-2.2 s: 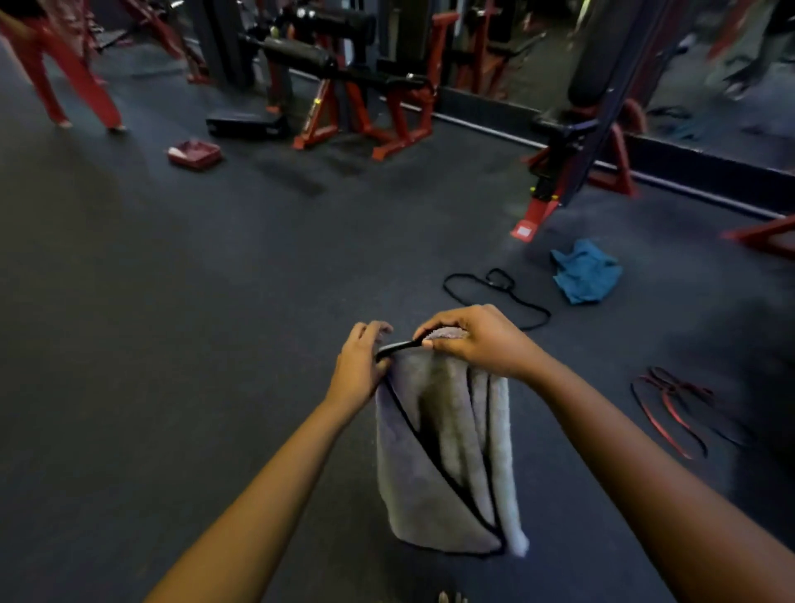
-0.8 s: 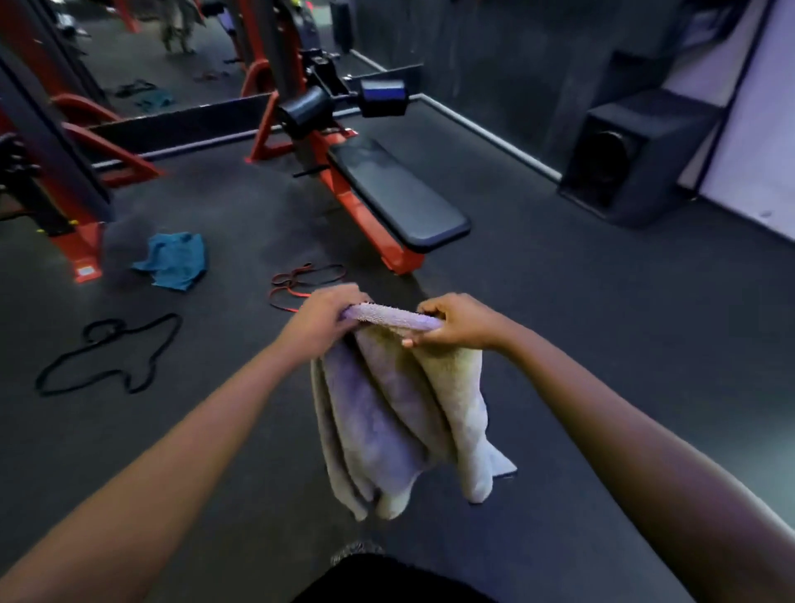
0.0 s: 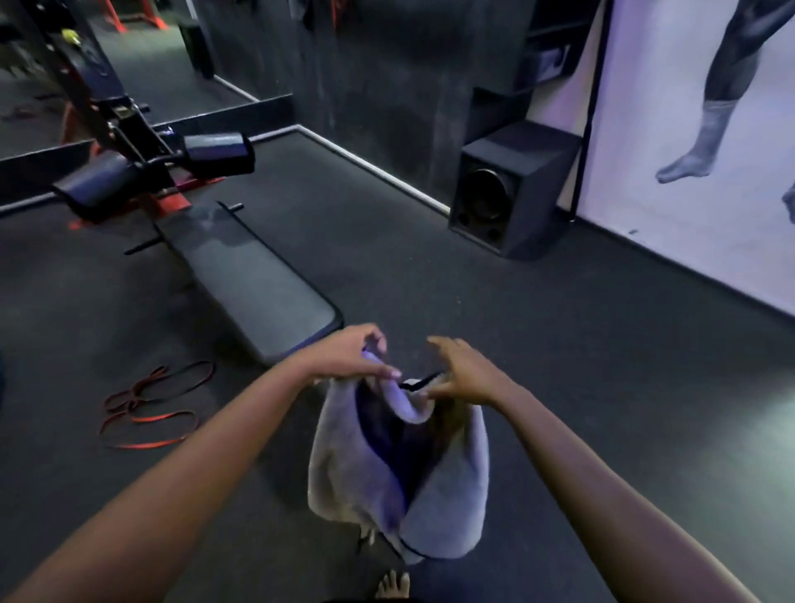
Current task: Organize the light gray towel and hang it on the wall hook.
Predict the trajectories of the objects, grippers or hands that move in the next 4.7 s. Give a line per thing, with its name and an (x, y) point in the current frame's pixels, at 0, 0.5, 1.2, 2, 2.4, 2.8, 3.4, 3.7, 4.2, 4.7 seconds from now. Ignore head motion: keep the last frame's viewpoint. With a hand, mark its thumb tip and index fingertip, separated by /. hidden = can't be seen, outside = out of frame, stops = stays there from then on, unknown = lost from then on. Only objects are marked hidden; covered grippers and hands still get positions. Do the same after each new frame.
light gray towel with black trim: (400, 460) (425, 241) (423, 91) outside outside outside outside outside outside outside
left hand: (392, 367)/(385, 356) (445, 157)/(432, 163) (402, 33)/(397, 23) outside outside outside outside outside outside outside
right hand: (425, 389)/(425, 351) (456, 138)/(451, 146) (399, 30)/(395, 34) outside outside outside outside outside outside outside

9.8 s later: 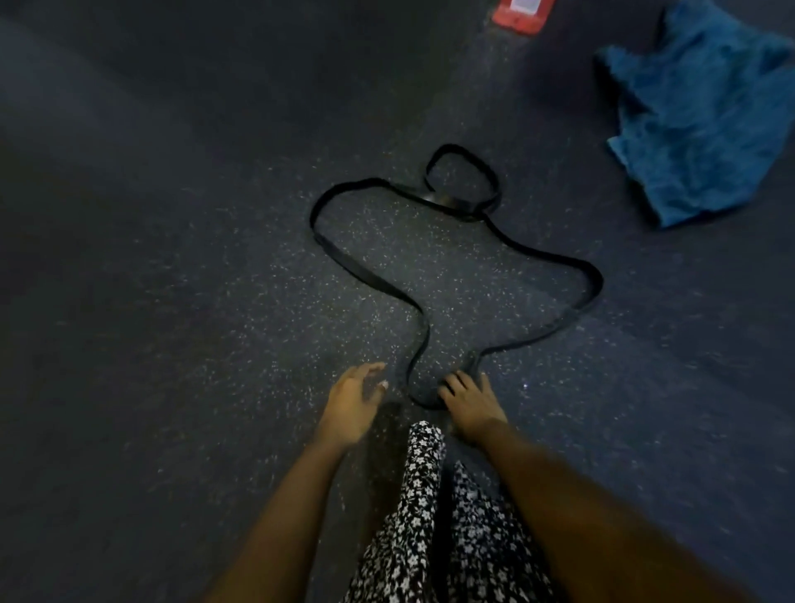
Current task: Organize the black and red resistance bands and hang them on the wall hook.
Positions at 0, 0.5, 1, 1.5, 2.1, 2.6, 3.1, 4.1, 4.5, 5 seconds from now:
black resistance band: (453, 267) (494, 158) hidden hidden hidden hidden hidden outside hidden hidden
right hand: (454, 413)/(443, 382) (773, 99)/(733, 154) unknown

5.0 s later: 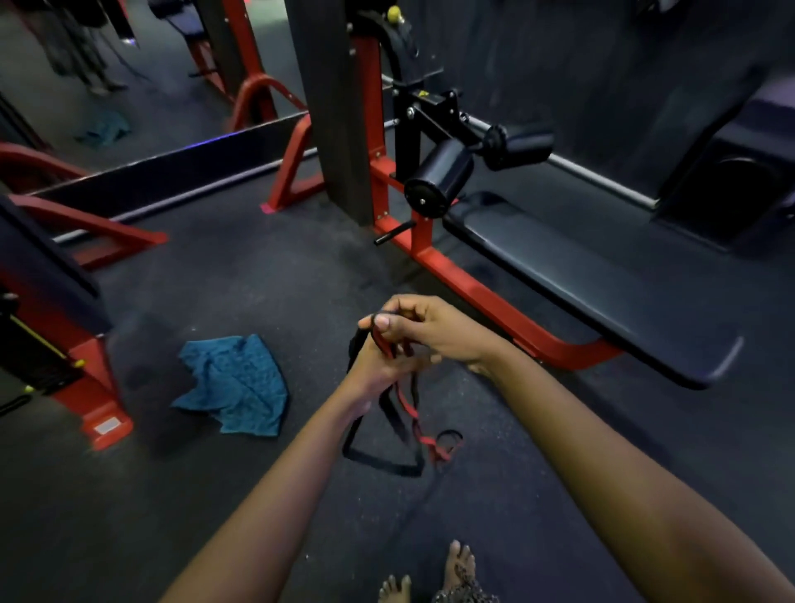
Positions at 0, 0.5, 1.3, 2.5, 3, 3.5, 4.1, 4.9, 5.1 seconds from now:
black resistance band: (373, 416) (366, 486) (372, 445) (377, 404) (701, 476) outside outside (769, 79) (717, 45)
red and black resistance band: (412, 404) (409, 417) (459, 462) (443, 441) outside outside outside outside outside
left hand: (433, 361)/(428, 338) (395, 406)/(374, 429) (399, 411)/(383, 410) (433, 386)/(446, 373) (744, 436)/(742, 404) outside outside (763, 37)/(769, 26) (715, 4)/outside
right hand: (377, 319)/(374, 329) (478, 298)/(474, 323) (405, 383)/(401, 373) (464, 375)/(468, 389) outside outside outside outside outside/(754, 7)

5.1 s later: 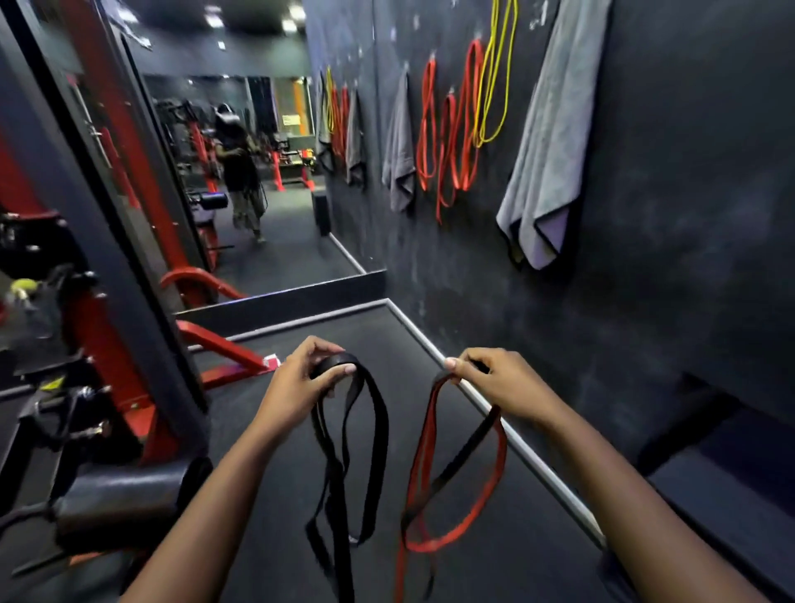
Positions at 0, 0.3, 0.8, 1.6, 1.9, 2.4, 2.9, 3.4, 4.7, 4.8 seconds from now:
black resistance band: (344, 466) (367, 332) (368, 231) (367, 143) (393, 106) (414, 67) (419, 66) (424, 66) (413, 63) (413, 63)
red and black resistance band: (445, 479) (437, 338) (394, 240) (396, 149) (410, 115) (420, 78) (418, 72) (425, 78) (378, 110) (375, 109)
left hand: (356, 366)/(348, 354) (381, 265)/(377, 259) (369, 184)/(369, 169) (373, 112)/(377, 107) (393, 78)/(397, 74) (401, 28)/(407, 28) (411, 27)/(414, 22) (411, 32)/(412, 23) (373, 99)/(377, 100) (371, 100)/(374, 100)
right hand: (443, 357)/(453, 381) (414, 276)/(412, 276) (368, 189)/(367, 186) (386, 111)/(388, 110) (404, 78)/(409, 76) (411, 28)/(420, 27) (415, 27)/(421, 35) (415, 30)/(430, 32) (377, 94)/(379, 96) (376, 92)/(377, 93)

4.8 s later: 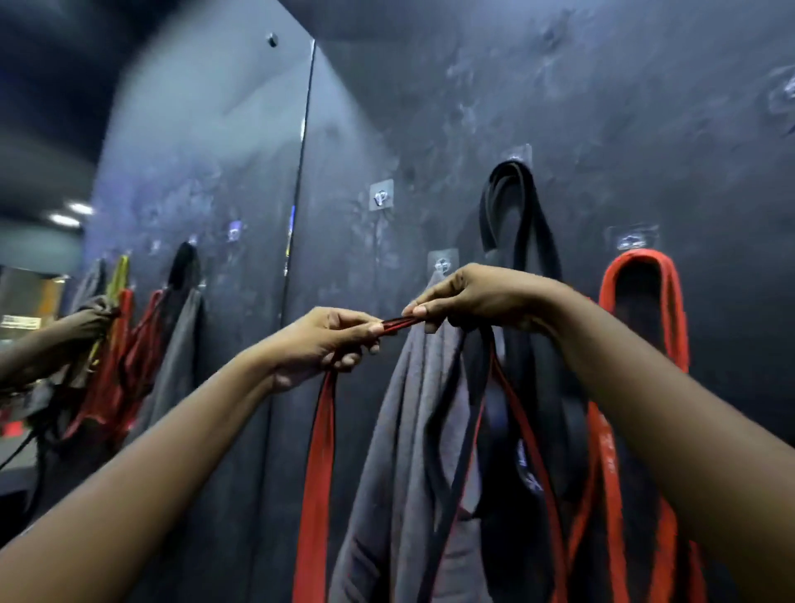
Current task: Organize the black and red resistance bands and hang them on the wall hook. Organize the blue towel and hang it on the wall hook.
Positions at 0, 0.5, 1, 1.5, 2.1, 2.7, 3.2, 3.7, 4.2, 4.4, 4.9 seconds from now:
red and black resistance band: (391, 373) (339, 228) (362, 229) (365, 268) (340, 328) hidden hidden hidden hidden hidden hidden
left hand: (376, 334)/(387, 336) (334, 231)/(340, 225) (363, 190)/(366, 185) (369, 216)/(369, 204) (345, 292)/(349, 269) outside unknown
right hand: (411, 310)/(401, 312) (361, 226)/(361, 216) (385, 189)/(388, 178) (379, 212)/(385, 200) (356, 267)/(373, 254) unknown

